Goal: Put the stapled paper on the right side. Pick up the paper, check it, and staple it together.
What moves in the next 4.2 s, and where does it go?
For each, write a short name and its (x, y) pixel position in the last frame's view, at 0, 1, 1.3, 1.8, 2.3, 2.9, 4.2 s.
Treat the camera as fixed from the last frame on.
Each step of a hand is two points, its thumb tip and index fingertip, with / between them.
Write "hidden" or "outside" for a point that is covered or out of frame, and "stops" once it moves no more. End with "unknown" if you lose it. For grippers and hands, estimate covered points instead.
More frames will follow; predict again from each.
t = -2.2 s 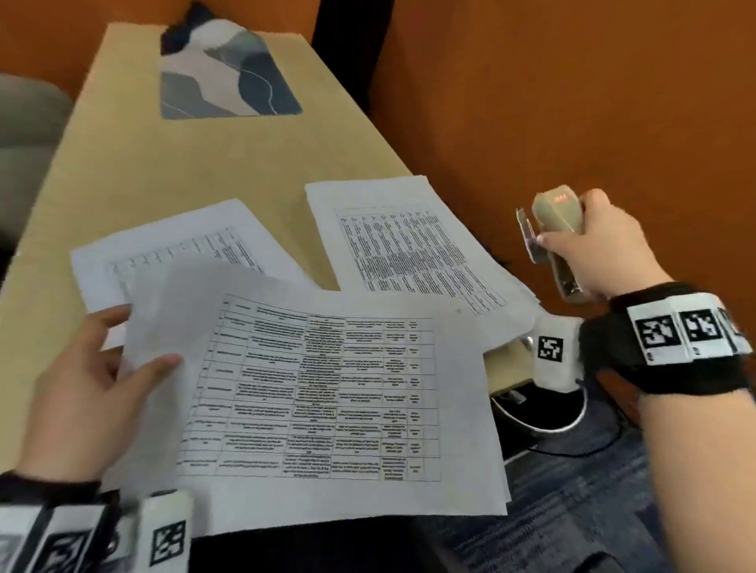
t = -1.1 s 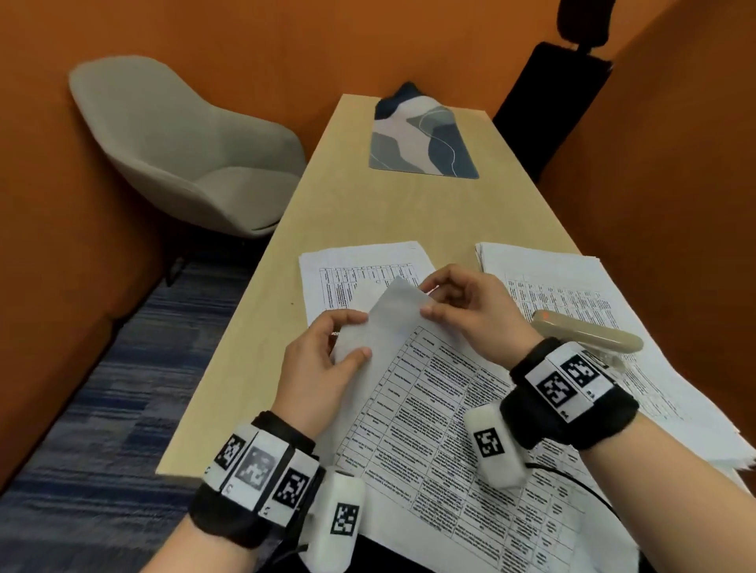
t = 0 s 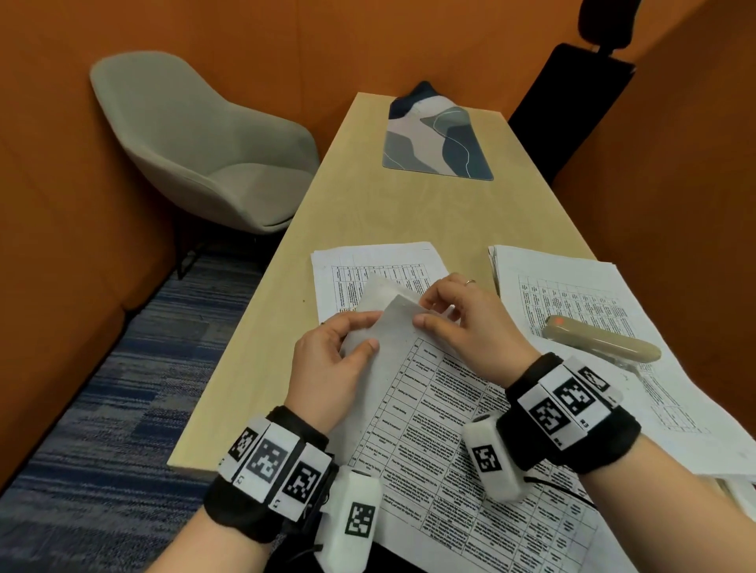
beige stapler: (602, 344) (602, 344) (602, 344) hidden hidden hidden (558, 335)
set of printed table sheets: (467, 449) (465, 445) (460, 438) outside (421, 215) (426, 228) (443, 404)
left hand: (375, 341)/(384, 317) (389, 339)/(384, 324) (376, 333)/(375, 296) (359, 193)/(360, 179) (362, 155)/(356, 125) (370, 171)/(367, 150) (401, 274)/(396, 278)
right hand: (411, 316)/(417, 313) (406, 305)/(408, 275) (412, 341)/(416, 328) (556, 150)/(541, 136) (537, 123)/(579, 2) (549, 109)/(581, 74) (564, 335)/(571, 329)

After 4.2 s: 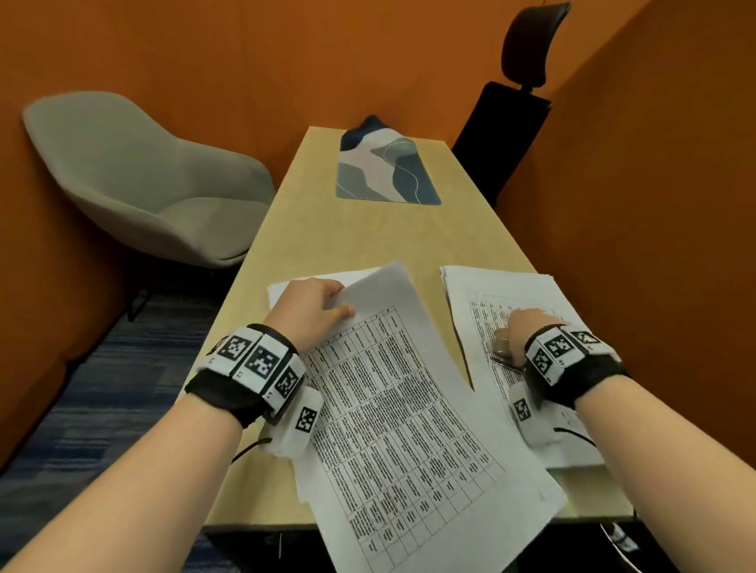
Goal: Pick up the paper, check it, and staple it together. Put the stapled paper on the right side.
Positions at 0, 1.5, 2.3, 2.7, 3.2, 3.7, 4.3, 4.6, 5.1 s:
beige stapler: (506, 346) (449, 260) hidden hidden (577, 324) (566, 332) (554, 339) stops
set of printed table sheets: (402, 425) (426, 444) (444, 403) (494, 296) (502, 308) (548, 343) (526, 345) stops
set of printed sheets marked I.T: (319, 331) (319, 331) (319, 331) (319, 331) (319, 331) (319, 331) (370, 348) (349, 343) (332, 326)
left hand: (353, 303)/(349, 307) (392, 302)/(385, 315) (389, 268)/(381, 290) (406, 314)/(384, 297) (410, 327)/(414, 316) (493, 372)/(458, 337) (322, 315)/(295, 317) (304, 308)/(289, 309) (290, 290)/(288, 270)
right hand: (509, 347)/(516, 340) (423, 229)/(426, 255) (450, 335)/(441, 317) (545, 275)/(529, 264) (587, 329)/(564, 310) (568, 327)/(543, 299) (386, 334)/(407, 328) (386, 342)/(406, 325) (394, 257)/(392, 245)

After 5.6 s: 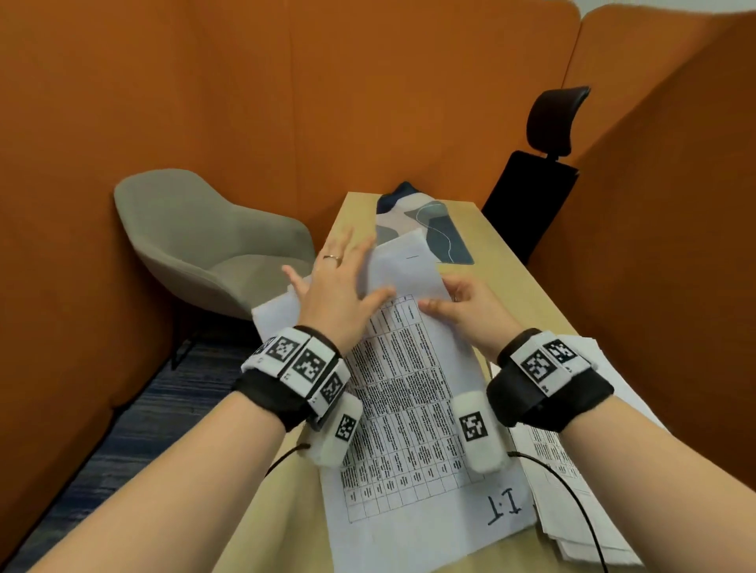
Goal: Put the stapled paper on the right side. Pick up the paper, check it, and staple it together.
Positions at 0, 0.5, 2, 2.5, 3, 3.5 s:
beige stapler: hidden hidden (437, 386) (439, 391) (434, 431) (444, 416)
set of printed sheets marked I.T: (396, 396) (396, 399) (489, 504) (501, 524) (502, 553) (508, 567)
left hand: (394, 284)/(374, 229) (365, 248)/(356, 252) (401, 375)/(414, 385) (406, 393)/(418, 401) (400, 417)/(409, 427) (399, 422)/(417, 415)
right hand: (419, 301)/(407, 288) (425, 374)/(421, 353) (413, 396)/(438, 377) (407, 393)/(439, 382) (398, 431)/(435, 419) (401, 416)/(430, 413)

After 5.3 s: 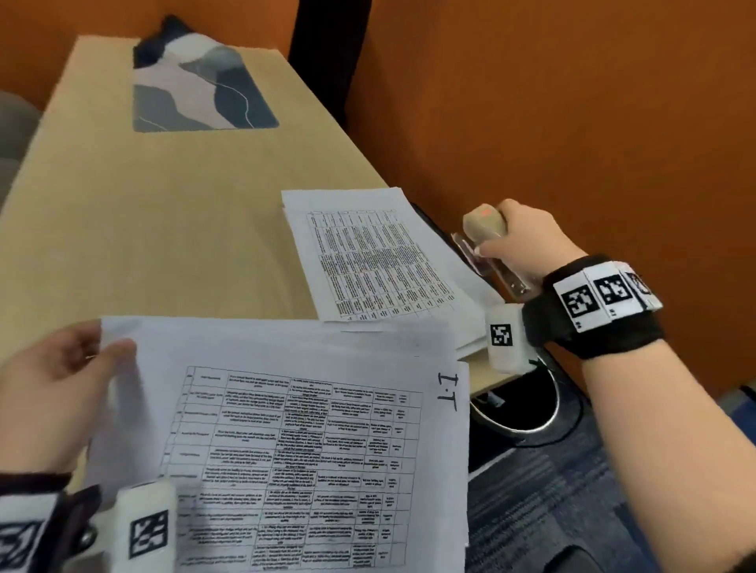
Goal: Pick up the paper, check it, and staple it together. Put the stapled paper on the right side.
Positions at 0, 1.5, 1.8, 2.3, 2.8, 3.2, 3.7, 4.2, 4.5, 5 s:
set of printed sheets marked I.T: hidden (277, 462) (267, 465) (253, 468) (257, 463) (270, 456) (271, 454) (285, 429) (274, 429) (139, 164)

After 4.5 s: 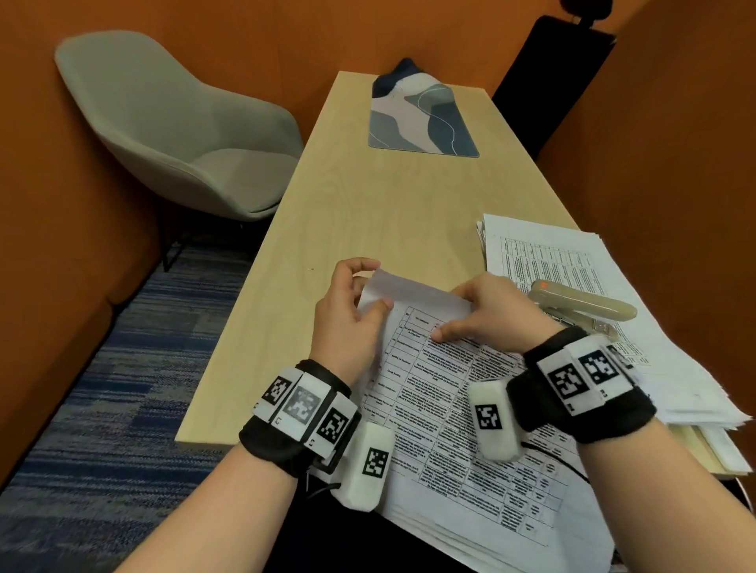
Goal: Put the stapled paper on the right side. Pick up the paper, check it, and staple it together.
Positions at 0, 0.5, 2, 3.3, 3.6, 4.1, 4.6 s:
beige stapler: (582, 306) (582, 306) (582, 306) (582, 306) (582, 306) (582, 306) (561, 293)
set of printed sheets marked I.T: (472, 413) (465, 181) (428, 191) (423, 208) (423, 205) (390, 288) (387, 295)
left hand: (388, 297)/(381, 264) (370, 166)/(362, 144) (355, 86)/(346, 63) (356, 127)/(334, 102) (352, 125)/(356, 107) (337, 200)/(331, 185) (336, 215)/(337, 204)
right hand: (422, 339)/(440, 322) (565, 107)/(565, 99) (556, 60)/(596, 8) (541, 81)/(571, 21) (547, 68)/outside (544, 256)/(550, 238) (558, 304)/(564, 291)

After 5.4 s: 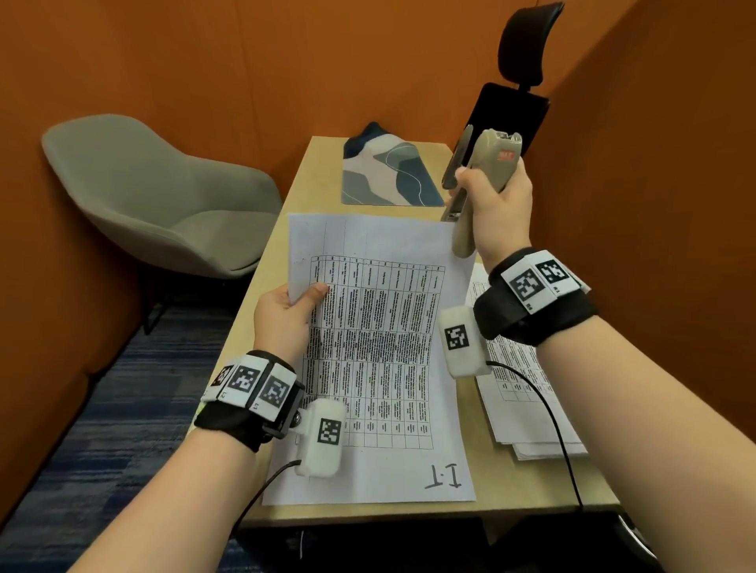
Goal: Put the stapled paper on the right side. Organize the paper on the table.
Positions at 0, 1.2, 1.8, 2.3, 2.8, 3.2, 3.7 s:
beige stapler: (484, 189) (481, 184) (526, 312) (529, 317) (531, 324) (531, 324) (532, 252)
set of printed sheets marked I.T: (376, 348) (375, 355) (373, 352) (370, 332) (361, 347) (362, 346) (357, 332)
left hand: (322, 281)/(327, 271) (322, 289)/(328, 282) (321, 284)/(323, 274) (312, 266)/(310, 259) (306, 306)/(302, 270) (381, 287)/(366, 277) (482, 306)/(475, 314)
right hand: (458, 167)/(469, 155) (458, 148)/(456, 161) (517, 314)/(537, 317) (428, 307)/(433, 274) (407, 316)/(405, 313) (481, 314)/(496, 291) (520, 296)/(526, 298)

